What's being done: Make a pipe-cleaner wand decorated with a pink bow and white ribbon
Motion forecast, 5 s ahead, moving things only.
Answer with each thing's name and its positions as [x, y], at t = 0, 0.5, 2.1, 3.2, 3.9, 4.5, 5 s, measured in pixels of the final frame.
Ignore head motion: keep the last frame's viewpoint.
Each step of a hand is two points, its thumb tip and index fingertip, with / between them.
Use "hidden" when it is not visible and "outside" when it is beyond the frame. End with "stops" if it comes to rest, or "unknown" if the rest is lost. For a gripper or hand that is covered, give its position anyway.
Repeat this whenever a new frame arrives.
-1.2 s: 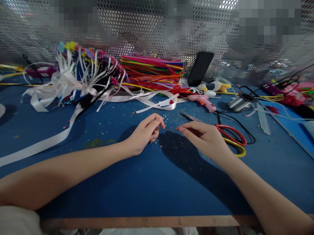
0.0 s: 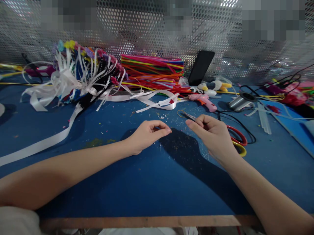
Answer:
black stem with pink bow and white ribbon: [102, 90] [102, 90] [102, 90] [104, 86] [118, 52] [119, 45] hidden
left hand: [172, 130]/[170, 133] [166, 127]/[165, 131] [165, 129]/[161, 134] [106, 98]/[105, 97] [108, 64]/[101, 65] [124, 66]/[114, 64] [150, 108]/[146, 111]
right hand: [187, 121]/[202, 131] [197, 114]/[211, 127] [203, 109]/[221, 123] [185, 127]/[198, 132] [186, 126]/[199, 132] [186, 127]/[200, 133] [187, 125]/[202, 132]

